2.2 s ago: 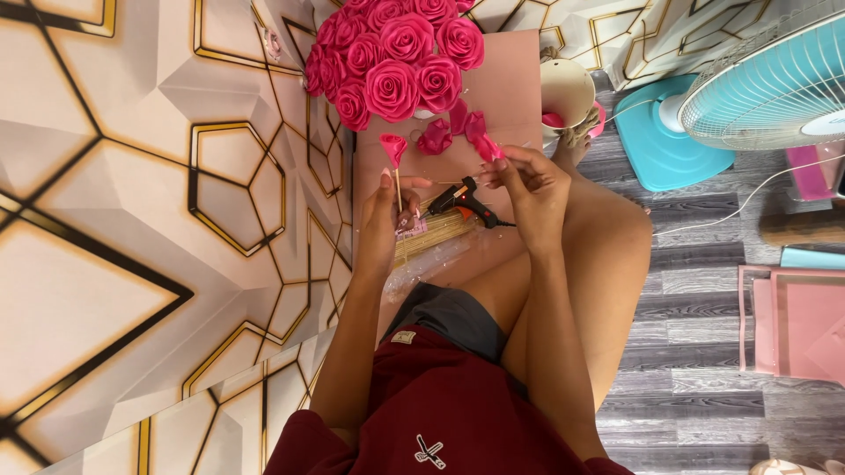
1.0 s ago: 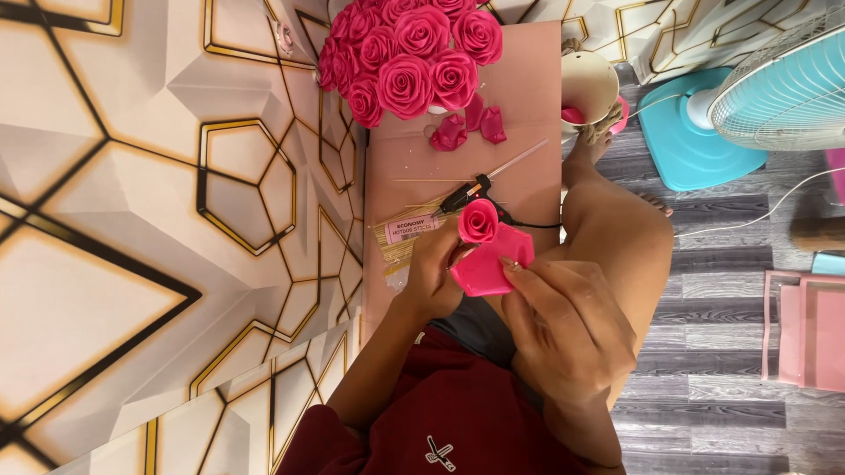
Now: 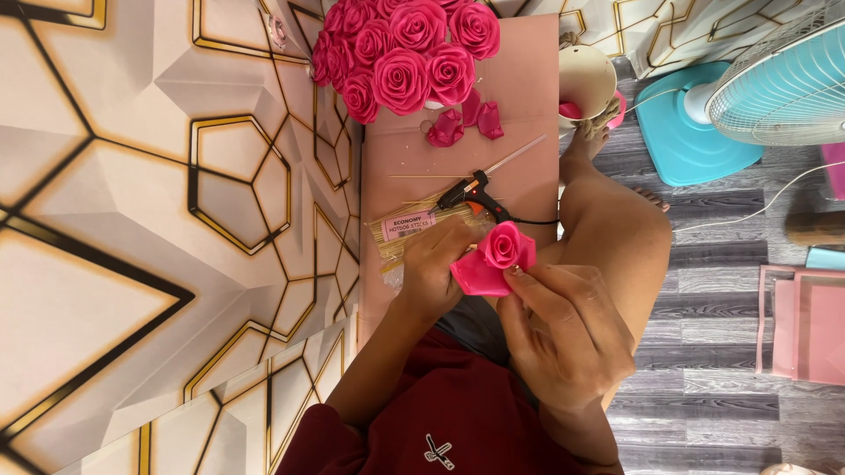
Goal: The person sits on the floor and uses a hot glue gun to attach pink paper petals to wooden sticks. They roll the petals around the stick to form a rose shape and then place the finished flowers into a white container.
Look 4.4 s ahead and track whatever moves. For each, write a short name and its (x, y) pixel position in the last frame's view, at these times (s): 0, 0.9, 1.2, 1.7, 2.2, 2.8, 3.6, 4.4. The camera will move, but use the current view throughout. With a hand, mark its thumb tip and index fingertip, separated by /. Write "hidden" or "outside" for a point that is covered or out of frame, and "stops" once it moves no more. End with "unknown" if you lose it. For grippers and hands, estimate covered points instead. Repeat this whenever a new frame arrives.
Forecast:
pink rose on a wooden stick: (502, 247) (503, 263) (500, 306) (508, 344) (519, 365) (517, 372) (523, 361) (534, 371)
pink petal: (486, 270) (487, 286) (478, 317) (485, 343) (494, 354) (492, 361) (492, 357) (507, 363)
left hand: (493, 250)/(485, 243) (490, 249)/(488, 264) (495, 267)/(492, 283) (465, 314)/(486, 291) (472, 332)/(486, 290) (478, 328)/(487, 303) (493, 316)/(496, 312) (501, 322)/(501, 314)
right hand: (512, 268)/(513, 274) (522, 285)/(521, 291) (550, 360)/(573, 351) (536, 358)/(539, 318) (557, 381)/(544, 319) (552, 408)/(522, 331) (494, 364)/(513, 332) (505, 349)/(520, 338)

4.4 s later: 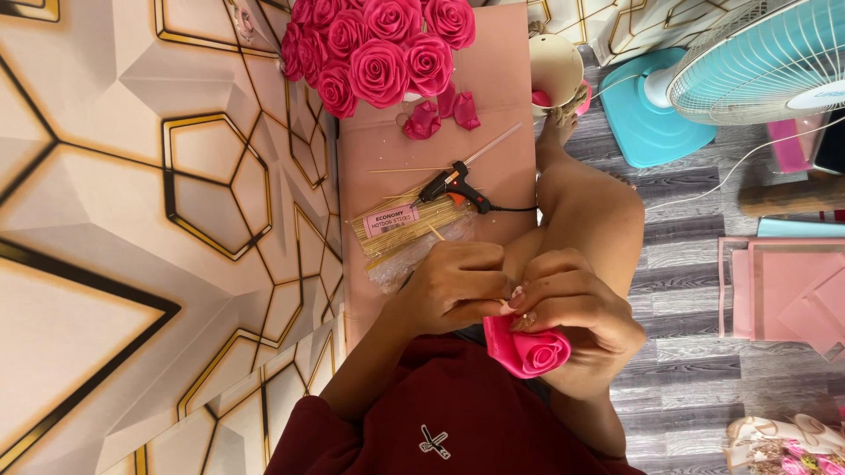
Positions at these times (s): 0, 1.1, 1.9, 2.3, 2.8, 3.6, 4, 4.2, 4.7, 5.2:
pink rose on a wooden stick: (539, 352) (550, 374) (548, 389) (549, 392) (532, 386) (481, 212) (510, 192) (501, 185) (497, 197) (486, 199)
pink petal: (512, 347) (529, 371) (535, 389) (535, 390) (512, 384) (491, 236) (518, 215) (512, 208) (509, 220) (498, 223)
left hand: (505, 308)/(499, 300) (511, 328)/(524, 303) (511, 348)/(513, 305) (511, 351)/(516, 303) (501, 346)/(514, 299) (491, 228)/(507, 221) (498, 222)/(503, 243) (506, 234)/(504, 220) (476, 217)/(494, 196) (478, 221)/(493, 197)
right hand: (511, 333)/(524, 322) (507, 339)/(546, 346) (503, 352)/(556, 366) (508, 357)/(595, 392) (482, 346)/(588, 389) (497, 261)/(493, 237) (478, 280)/(476, 268) (471, 278)/(472, 268) (473, 279)/(472, 272) (463, 278)/(466, 270)

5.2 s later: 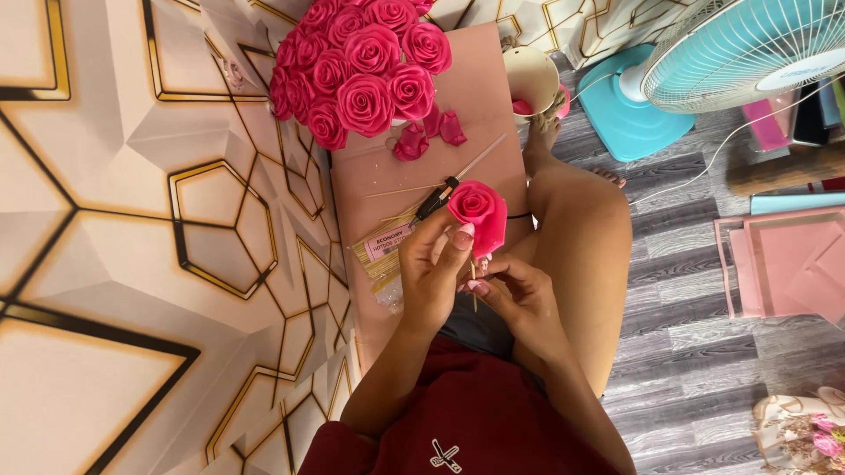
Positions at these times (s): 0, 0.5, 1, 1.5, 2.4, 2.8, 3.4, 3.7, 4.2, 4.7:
pink rose on a wooden stick: (475, 211) (488, 216) (491, 221) (501, 228) (501, 241) (488, 218) (526, 230) (528, 232) (526, 233) (539, 247)
pink petal: (490, 232) (502, 239) (502, 243) (513, 247) (513, 254) (503, 240) (533, 256) (531, 260) (526, 258) (536, 268)
left hand: (470, 233)/(482, 209) (470, 238)/(490, 214) (476, 240)/(491, 224) (489, 246)/(494, 229) (484, 256)/(488, 235) (475, 237)/(491, 230) (511, 256)/(525, 241) (511, 253)/(530, 248) (495, 255)/(525, 228) (512, 267)/(541, 236)
right hand: (464, 289)/(466, 281) (466, 289)/(466, 282) (474, 287)/(473, 274) (533, 246)/(557, 224) (522, 272)/(548, 240) (696, 183)/(712, 182) (534, 260)/(558, 243) (532, 262)/(555, 248) (525, 264)/(548, 248) (535, 274)/(581, 258)

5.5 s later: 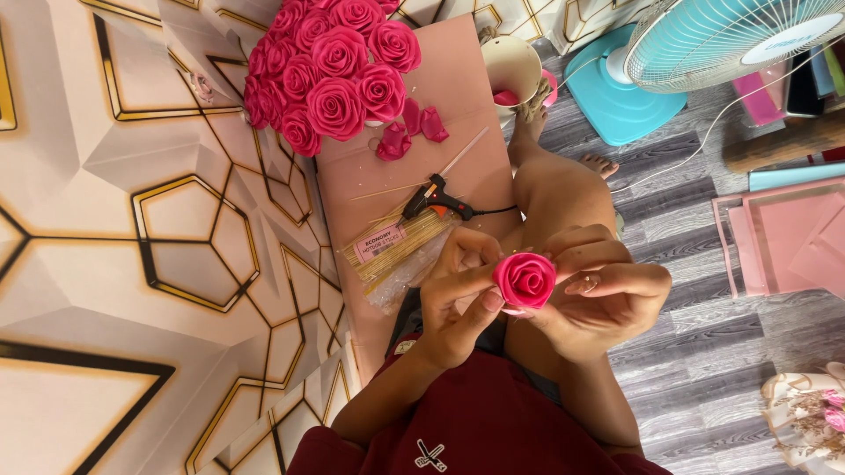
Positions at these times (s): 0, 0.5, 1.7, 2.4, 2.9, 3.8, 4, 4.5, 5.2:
pink rose on a wooden stick: (526, 280) (534, 298) (535, 293) (502, 263) (461, 244) (465, 240) (463, 240) (458, 233) (451, 211)
left hand: (498, 295)/(523, 268) (502, 305)/(525, 278) (507, 305)/(521, 270) (475, 276)/(483, 245) (441, 255)/(444, 227) (446, 254)/(450, 228) (443, 254)/(449, 226) (442, 247)/(446, 218) (438, 230)/(440, 203)
right hand: (516, 301)/(590, 287) (505, 328)/(533, 256) (520, 329)/(581, 283) (500, 293)/(528, 275) (468, 258)/(476, 252) (463, 261)/(475, 252) (459, 263)/(473, 248) (456, 248)/(464, 242) (441, 230)/(458, 224)

